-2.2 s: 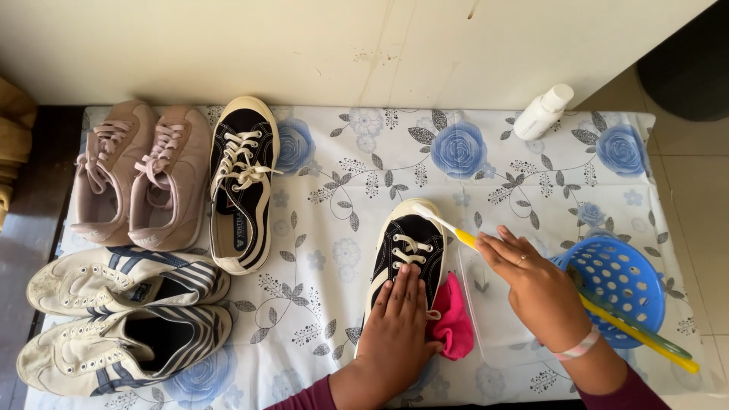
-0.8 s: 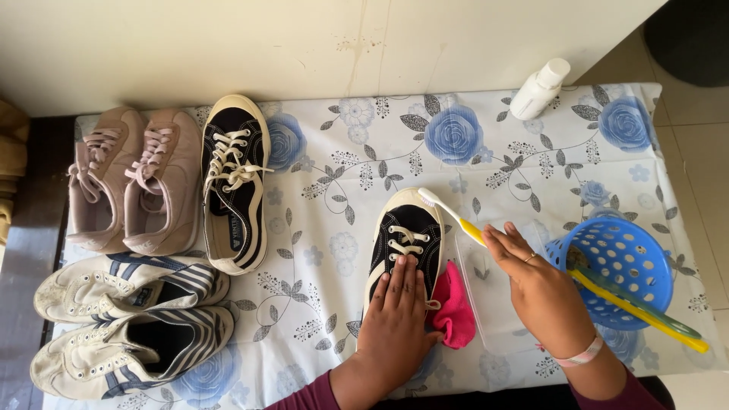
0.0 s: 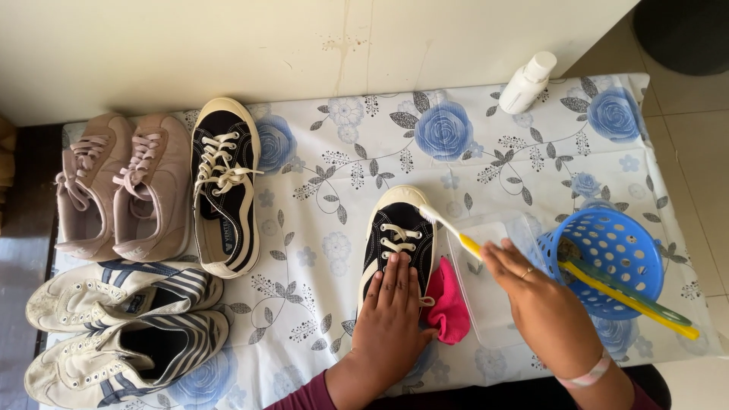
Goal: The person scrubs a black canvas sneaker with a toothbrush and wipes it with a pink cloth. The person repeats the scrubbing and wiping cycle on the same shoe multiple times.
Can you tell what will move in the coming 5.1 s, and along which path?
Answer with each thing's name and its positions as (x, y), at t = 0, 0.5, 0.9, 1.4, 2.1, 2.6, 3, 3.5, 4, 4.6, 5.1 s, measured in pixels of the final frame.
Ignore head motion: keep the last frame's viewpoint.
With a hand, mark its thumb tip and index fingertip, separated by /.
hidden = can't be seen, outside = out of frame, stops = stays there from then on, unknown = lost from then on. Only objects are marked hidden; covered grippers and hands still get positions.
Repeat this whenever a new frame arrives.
yellow and white toothbrush: (469, 244) (468, 242) (463, 245) (468, 247) (466, 238) (517, 277) (511, 283) (522, 287) (525, 300) hidden hidden
pink cloth: (449, 303) (449, 303) (449, 303) (449, 303) (449, 303) (449, 303) (449, 303) (449, 303) (448, 295) (421, 238) (411, 224)
black canvas sneaker: (395, 264) (396, 264) (396, 264) (396, 265) (397, 266) (406, 281) (406, 281) (406, 281) (406, 281) (406, 281) (393, 290)
left hand: (440, 331)/(415, 269) (440, 331)/(415, 268) (440, 330)/(415, 268) (440, 331)/(415, 268) (440, 331)/(415, 269) (464, 336)/(438, 261) (507, 340)/(488, 263) (461, 341)/(445, 264) (450, 302)/(442, 306) (406, 209)/(393, 180) (416, 239)/(400, 186)
right hand: (524, 289)/(483, 250) (522, 287)/(480, 251) (519, 286)/(475, 258) (525, 289)/(482, 258) (515, 281)/(480, 247) (542, 325)/(529, 285) (524, 324)/(520, 287) (515, 327)/(517, 293) (462, 341)/(465, 302) (430, 204)/(422, 196) (424, 217)/(415, 200)

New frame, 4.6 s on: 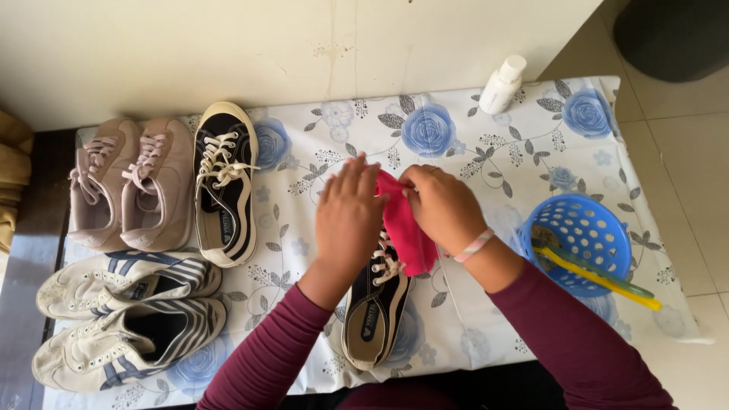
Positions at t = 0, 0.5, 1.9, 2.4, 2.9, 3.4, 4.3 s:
left hand: (388, 194)/(376, 168) (403, 229)/(387, 180) (401, 226)/(382, 188) (398, 215)/(381, 183) (391, 207)/(384, 184) (389, 204)/(386, 180) (388, 209)/(387, 201)
right hand: (411, 190)/(404, 183) (408, 207)/(400, 191) (411, 198)/(395, 195) (403, 198)/(393, 187) (412, 204)/(404, 203) (406, 197)/(401, 196) (415, 211)/(396, 207)

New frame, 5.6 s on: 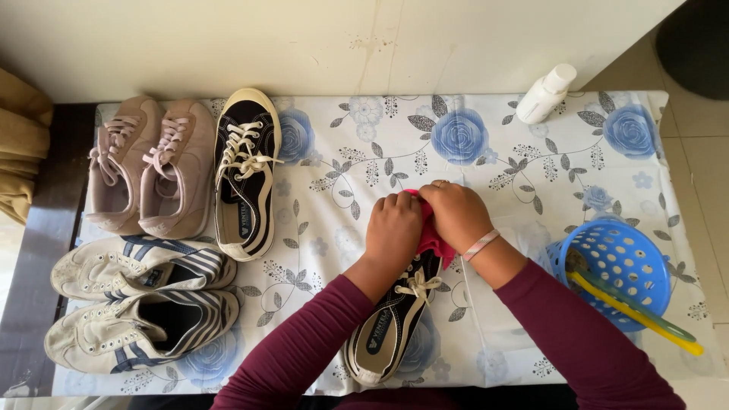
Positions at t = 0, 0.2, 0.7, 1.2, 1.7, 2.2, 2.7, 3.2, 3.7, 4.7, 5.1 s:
yellow and white toothbrush: hidden hidden (509, 291) (509, 291) (509, 291) (508, 269) (522, 283) (525, 298) (518, 312) (526, 305) (511, 307)
pink cloth: (429, 231) (430, 229) (414, 198) (354, 227) (334, 231) stops
left hand: (411, 213)/(411, 202) (410, 213)/(410, 203) (397, 189)/(401, 155) (330, 242)/(343, 219) (378, 256)/(371, 223) (492, 338)/(494, 277) (503, 351)/(481, 282) (503, 358)/(481, 280) (495, 355)/(474, 273) stops
right hand: (439, 201)/(422, 203) (443, 202)/(426, 203) (413, 204)/(413, 176) (351, 247)/(349, 221) (375, 251)/(364, 233) (521, 295)/(503, 269) (521, 308)/(513, 288) (528, 311)/(519, 291) (513, 333)/(503, 295) (521, 317)/(514, 282) (508, 330)/(500, 292)

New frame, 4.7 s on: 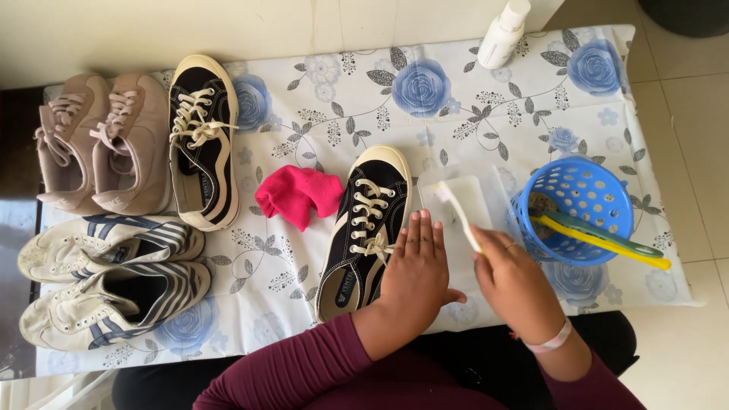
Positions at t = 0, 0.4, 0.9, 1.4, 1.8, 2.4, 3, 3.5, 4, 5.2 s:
yellow and white toothbrush: (472, 238) (458, 242) (457, 244) (465, 236) (463, 228) (381, 179) (376, 175) (404, 170) (469, 232) (464, 244)
left hand: (462, 298)/(437, 222) (462, 299)/(437, 223) (462, 300)/(436, 223) (464, 298)/(436, 223) (449, 284)/(425, 214) (416, 277)/(401, 212) (416, 274)/(401, 211) (416, 273)/(402, 211) (438, 273)/(415, 202) (450, 283)/(429, 215)
right hand: (478, 256)/(469, 223) (466, 270)/(457, 235) (466, 269)/(455, 234) (478, 257)/(466, 223) (475, 242)/(469, 206) (422, 204)/(403, 186) (423, 203)/(400, 185) (438, 193)/(422, 170) (497, 261)/(477, 233) (474, 275)/(466, 236)

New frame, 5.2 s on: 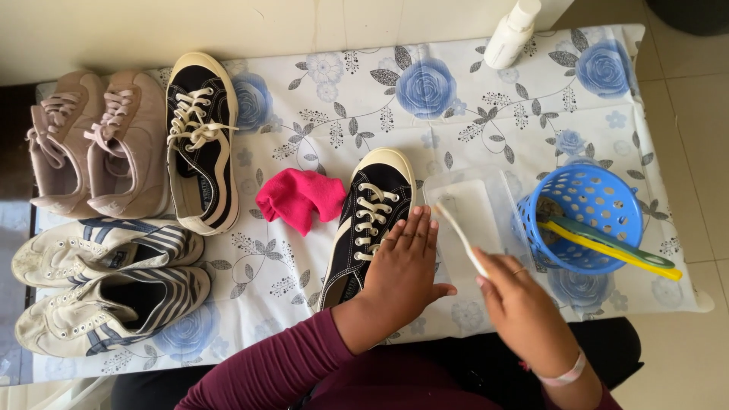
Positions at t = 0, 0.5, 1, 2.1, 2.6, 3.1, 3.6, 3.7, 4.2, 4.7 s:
yellow and white toothbrush: (473, 255) (477, 257) (482, 249) (435, 266) (420, 256) (417, 284) (434, 264) (429, 265) (423, 276) (430, 284)
left hand: (455, 290)/(434, 221) (454, 289)/(433, 221) (455, 289)/(433, 221) (386, 288)/(373, 266) (353, 269)/(372, 241) (339, 262)/(364, 242) (340, 260)/(365, 235) stops
right hand: (481, 284)/(473, 244) (480, 281)/(474, 241) (486, 274)/(483, 236) (450, 291)/(434, 258) (440, 288)/(422, 255) (437, 312)/(415, 277) (452, 290)/(430, 257) (446, 289)/(425, 256) (447, 300)/(421, 271) (451, 307)/(426, 275)

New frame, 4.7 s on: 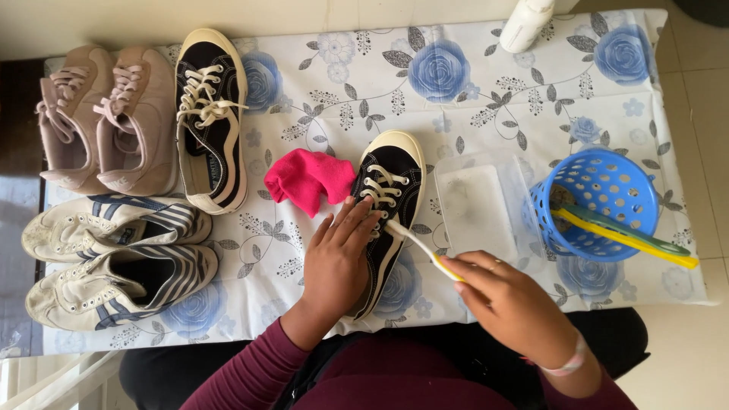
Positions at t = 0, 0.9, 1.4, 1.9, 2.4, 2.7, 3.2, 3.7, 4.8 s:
yellow and white toothbrush: (441, 264) (507, 245) (506, 238) (487, 243) (486, 247) (426, 270) (409, 275) (419, 264) (421, 262)
left hand: (353, 239)/(377, 213) (442, 264)/(436, 217) (462, 289)/(458, 234) (458, 286)/(452, 232) (432, 262)/(424, 212) (365, 229)/(377, 193) (361, 232)/(377, 195) (350, 234)/(377, 195) (359, 232)/(378, 196)
right hand: (461, 288)/(437, 255) (514, 267)/(505, 235) (518, 263)/(504, 230) (503, 275)/(490, 241) (496, 274)/(488, 236) (444, 302)/(424, 265) (430, 310)/(410, 275) (445, 300)/(419, 270) (454, 299)/(421, 263)

